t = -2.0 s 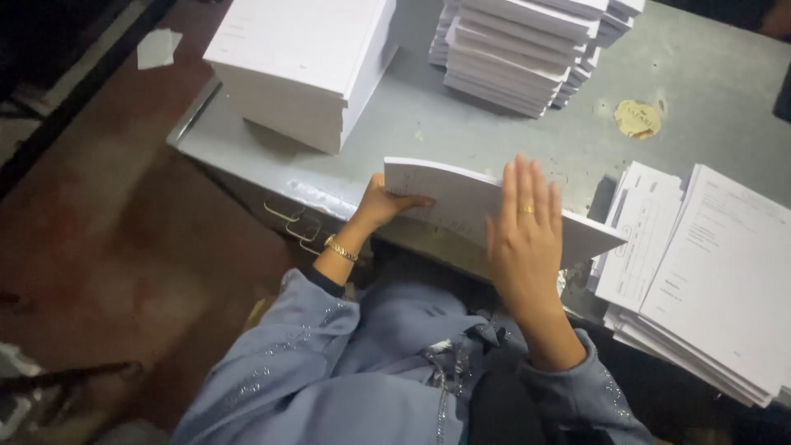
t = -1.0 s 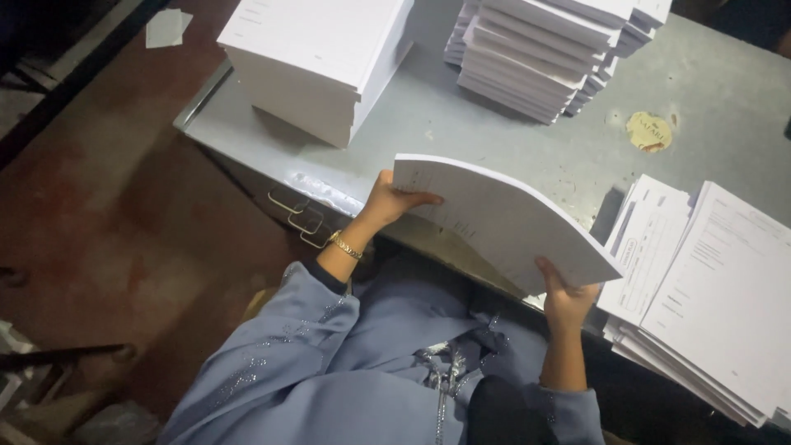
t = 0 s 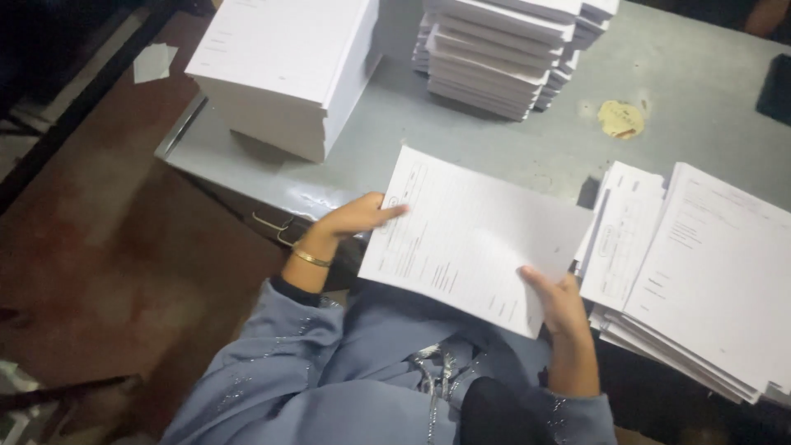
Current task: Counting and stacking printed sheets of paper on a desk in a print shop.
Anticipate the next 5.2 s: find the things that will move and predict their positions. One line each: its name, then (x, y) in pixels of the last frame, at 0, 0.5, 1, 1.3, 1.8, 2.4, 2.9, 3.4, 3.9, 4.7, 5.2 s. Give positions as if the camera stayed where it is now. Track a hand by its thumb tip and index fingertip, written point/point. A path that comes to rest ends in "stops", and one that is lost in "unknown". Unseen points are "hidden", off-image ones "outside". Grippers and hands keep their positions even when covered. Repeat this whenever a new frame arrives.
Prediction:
stack of printed sheets: (472, 241) (461, 255) (434, 281) (441, 269) (450, 275) (459, 270) (462, 271) (460, 253) (467, 211) (457, 194) (459, 186)
left hand: (413, 207)/(408, 220) (418, 285)/(413, 274) (396, 281)/(387, 259) (398, 282)/(386, 258) (410, 282)/(393, 264) (412, 274)/(406, 266) (414, 294)/(404, 278) (416, 275)/(395, 253) (486, 207)/(486, 185) (457, 192)/(484, 201) (466, 194)/(480, 193)
right hand: (519, 266)/(528, 258) (476, 314)/(482, 295) (470, 306)/(477, 302) (471, 303)/(484, 293) (480, 303)/(495, 303) (493, 291)/(498, 285) (487, 311)/(506, 282) (490, 291)/(508, 273) (493, 245)/(510, 235) (444, 232)/(499, 196) (443, 242)/(496, 198)

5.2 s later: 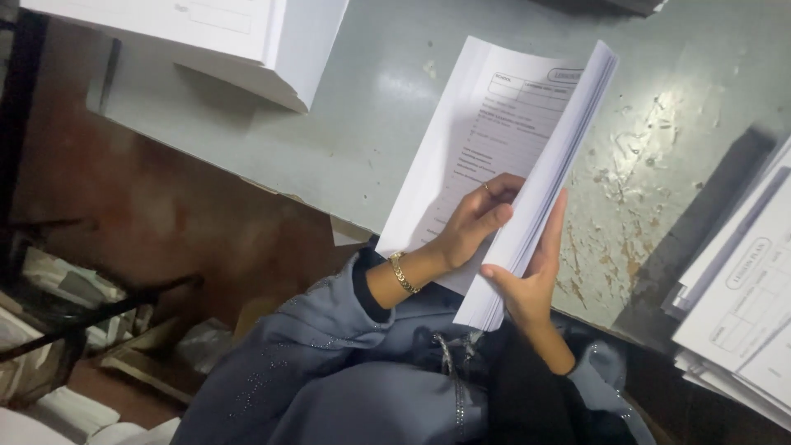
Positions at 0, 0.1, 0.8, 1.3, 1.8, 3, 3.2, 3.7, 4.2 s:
left hand: (515, 201)/(541, 185) (514, 202)/(541, 183) (514, 210)/(540, 176) (506, 199)/(535, 173) (514, 207)/(534, 169) (526, 211)/(543, 178) (522, 211)/(541, 181) (522, 214)/(542, 180) (525, 213)/(547, 178)

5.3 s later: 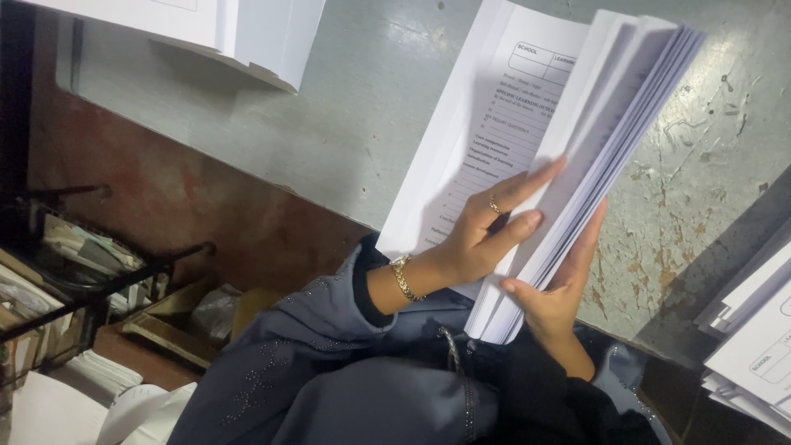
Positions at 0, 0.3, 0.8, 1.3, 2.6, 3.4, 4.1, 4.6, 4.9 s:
stack of printed sheets: (541, 163) (542, 163) (542, 162) (544, 163) (541, 190) outside stops
batch of printed sheets: hidden hidden hidden hidden hidden (519, 275) (558, 239) (533, 246) (534, 208)
left hand: (539, 217)/(562, 166) (549, 230)/(575, 185) (533, 215)/(569, 186) (544, 223)/(573, 178) (547, 212)/(557, 171) outside (424, 271)/(401, 228) (444, 262)/(418, 203) (444, 237)/(422, 199)
right hand: (488, 277)/(607, 201) (498, 275)/(613, 203) (501, 274)/(613, 203) (492, 275)/(611, 199) (561, 288)/(631, 199) (570, 410)/(589, 391) (635, 316)/(673, 302) (589, 315)/(651, 304) (606, 329)/(606, 321)

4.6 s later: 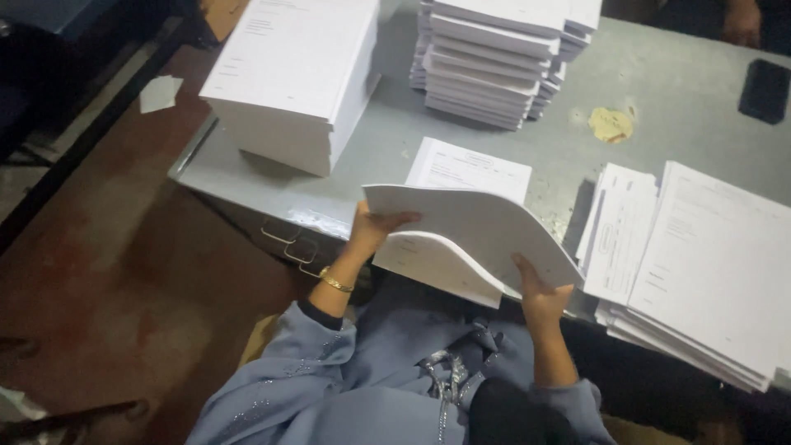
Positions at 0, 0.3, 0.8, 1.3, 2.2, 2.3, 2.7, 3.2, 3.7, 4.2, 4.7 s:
stack of printed sheets: (467, 183) (467, 183) (467, 183) (467, 183) (453, 165) (439, 148) stops
batch of printed sheets: (472, 235) (470, 215) (737, 250) (686, 245) (562, 231) stops
left hand: (427, 218)/(408, 201) (423, 220)/(408, 211) (428, 222)/(437, 213) (451, 205)/(459, 196) (455, 207)/(464, 207) (460, 204)/(467, 204) (449, 205)/(462, 197) (448, 206)/(449, 183) (452, 209)/(460, 193) (441, 203)/(450, 183) (451, 205)/(460, 186)
right hand: (507, 247)/(537, 245) (520, 262)/(521, 264) outside/(780, 310) unknown

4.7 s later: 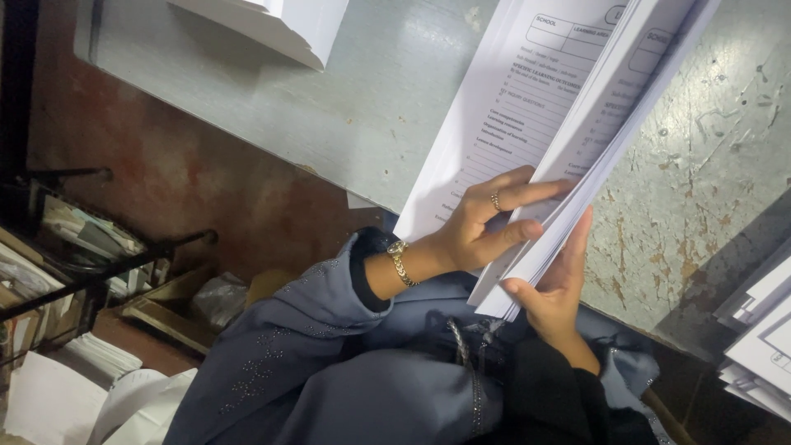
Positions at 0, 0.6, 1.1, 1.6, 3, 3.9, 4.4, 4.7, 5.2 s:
left hand: (542, 226)/(575, 180) (528, 206)/(557, 152) (547, 236)/(579, 183) (535, 211)/(566, 163) (541, 230)/(577, 186) (554, 234)/(578, 188) (549, 230)/(579, 188) (540, 215)/(578, 175) (552, 234)/(580, 189)

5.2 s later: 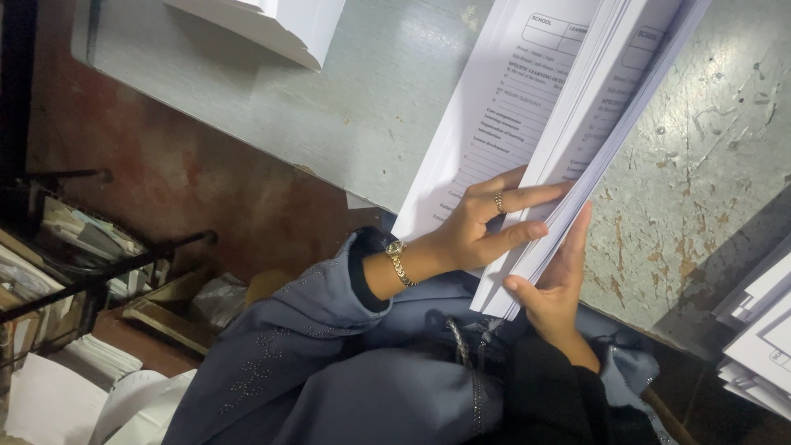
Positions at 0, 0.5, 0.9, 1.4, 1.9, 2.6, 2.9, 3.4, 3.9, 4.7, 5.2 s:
stack of printed sheets: (550, 142) (551, 141) (551, 141) (551, 140) (550, 140) (542, 144) (539, 178) (500, 233) (458, 318) stops
batch of printed sheets: hidden hidden hidden hidden hidden hidden hidden (545, 186) (507, 180) (617, 233) (587, 216)
left hand: (550, 232)/(577, 187) (547, 225)/(578, 184) (546, 228)/(574, 187) (543, 216)/(574, 175) (546, 227)/(573, 186) (544, 217)/(555, 208) (543, 215)/(545, 214) (543, 239)/(539, 229) (449, 312)/(288, 249) (493, 194)/(484, 155) (491, 173)/(473, 162)
right hand: (499, 276)/(596, 204) (498, 276)/(595, 205) (498, 275)/(597, 205) (497, 276)/(594, 205) (502, 274)/(598, 205) (510, 272)/(601, 200) (537, 273)/(624, 212) (457, 315)/(558, 284) (599, 311)/(616, 276) (625, 275)/(655, 274) (651, 294)/(637, 298)

